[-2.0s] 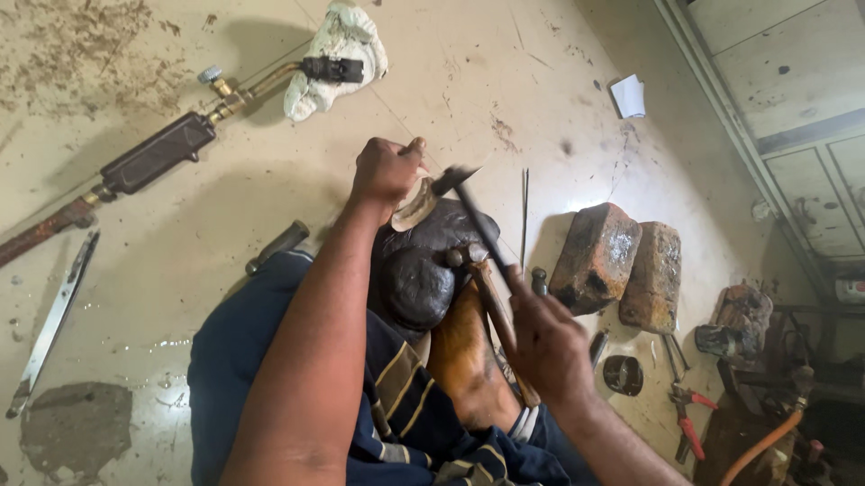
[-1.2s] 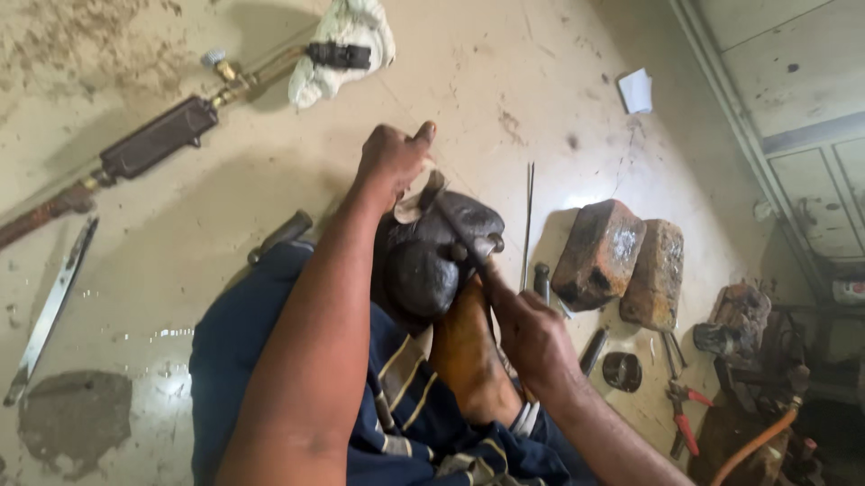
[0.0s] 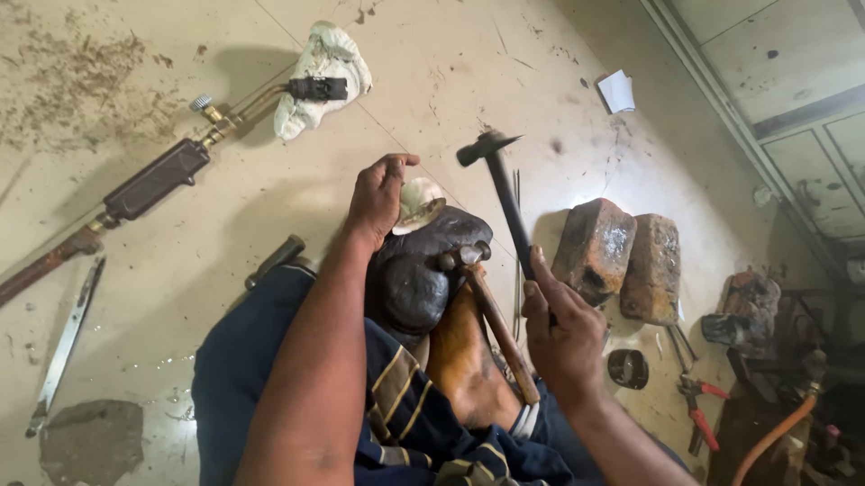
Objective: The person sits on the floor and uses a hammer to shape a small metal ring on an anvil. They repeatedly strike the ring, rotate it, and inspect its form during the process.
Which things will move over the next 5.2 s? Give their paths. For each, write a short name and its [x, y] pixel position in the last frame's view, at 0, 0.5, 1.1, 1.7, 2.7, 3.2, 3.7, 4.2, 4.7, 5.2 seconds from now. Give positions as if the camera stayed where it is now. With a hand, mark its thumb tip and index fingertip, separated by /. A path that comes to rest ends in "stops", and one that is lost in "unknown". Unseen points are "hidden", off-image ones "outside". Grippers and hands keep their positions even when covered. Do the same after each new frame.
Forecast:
wide silver metal ring: [419, 205] [413, 215] [576, 450] outside [504, 467] outside outside [517, 465] [518, 459] outside
black-handled hammer: [515, 227] [451, 345] [467, 379] stops
left hand: [402, 160]/[418, 164] [359, 137]/[421, 174] [521, 412]/[540, 367] outside/[540, 456] [470, 430]/[485, 401] outside/[502, 421] outside/[482, 393] [469, 461]/[475, 424] outside/[486, 440] outside/[514, 432]
right hand: [525, 292]/[516, 266] [485, 402]/[471, 368] outside/[632, 373] outside/[575, 478] outside/[537, 429] outside/[551, 449] outside [559, 482]/[566, 449] outside/[550, 434] outside/[552, 462]

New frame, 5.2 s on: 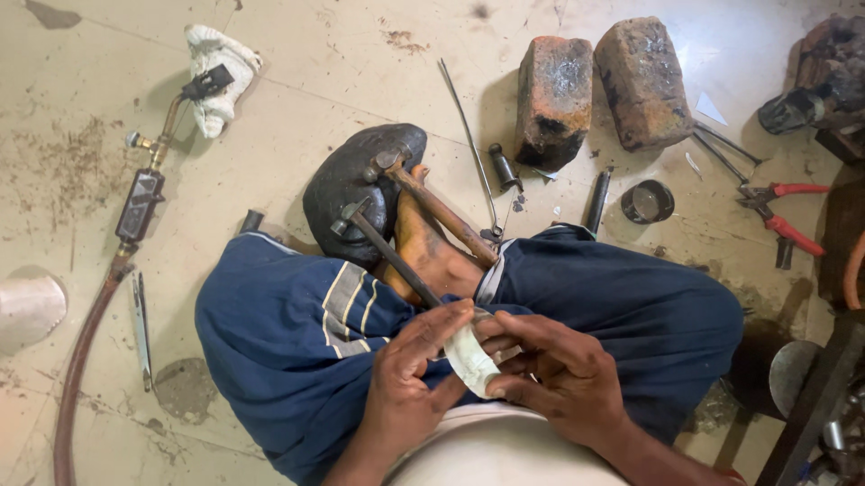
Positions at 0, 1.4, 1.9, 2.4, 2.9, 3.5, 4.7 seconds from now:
wide silver metal ring: [472, 356] [476, 346] [485, 351] [484, 349] [469, 351] [458, 355] [286, 314]
left hand: [478, 377]/[463, 302] [475, 395]/[459, 303] [470, 413]/[474, 311] [467, 383]/[474, 295] [438, 330]/[460, 276] [438, 299]/[459, 293] [231, 274]/[290, 263]
right hand: [501, 387]/[504, 315] [515, 369]/[517, 306] [534, 354]/[533, 329] [525, 340]/[518, 312] [514, 347]/[496, 331] [491, 330]/[482, 310] [528, 280]/[522, 254]

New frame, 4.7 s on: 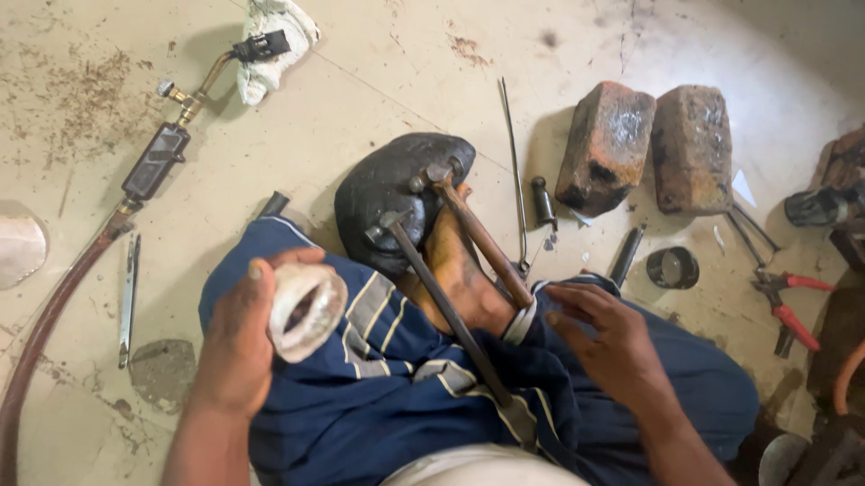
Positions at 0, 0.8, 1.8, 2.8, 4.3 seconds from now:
wide silver metal ring: [307, 312] [452, 162] [442, 166] [436, 165] [435, 163]
wooden-handled hammer: [480, 236] [483, 235] [496, 203] [517, 195] [501, 198]
left hand: [260, 259]/[319, 256] [454, 121]/[471, 134] [444, 111]/[460, 147] [425, 117]/[449, 141] [421, 109]/[442, 142]
right hand: [552, 320]/[550, 292] [514, 280]/[503, 261] [502, 252]/[510, 214] [501, 243]/[507, 208] [491, 252]/[501, 211]

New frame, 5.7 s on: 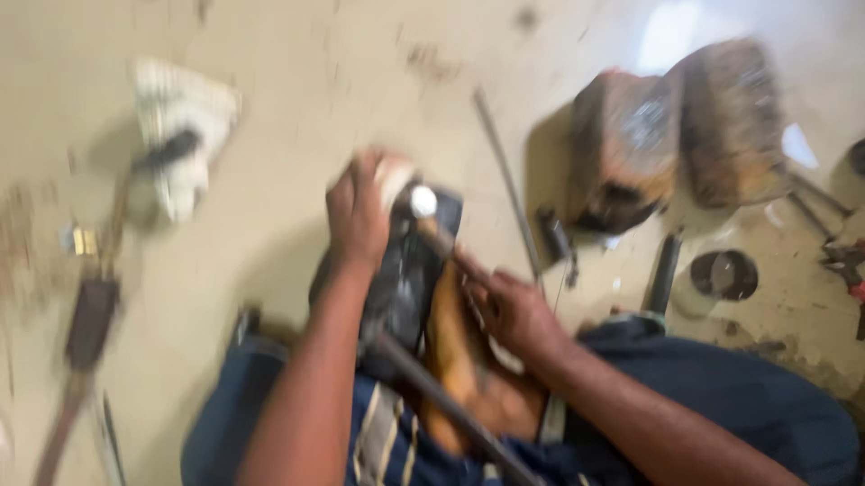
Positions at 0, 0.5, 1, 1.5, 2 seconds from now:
wide silver metal ring: [392, 186] [393, 199] [383, 197] stops
wooden-handled hammer: [464, 262] [505, 255] [458, 253] [491, 260] [453, 244]
left hand: [364, 150]/[401, 164] [377, 124]/[406, 171] [355, 139]/[393, 169] [340, 143]/[385, 167] [349, 135]/[388, 155]
right hand: [479, 289]/[467, 262] [489, 282]/[493, 239] [463, 296]/[455, 247] [477, 284]/[477, 237] [472, 289]/[461, 248]

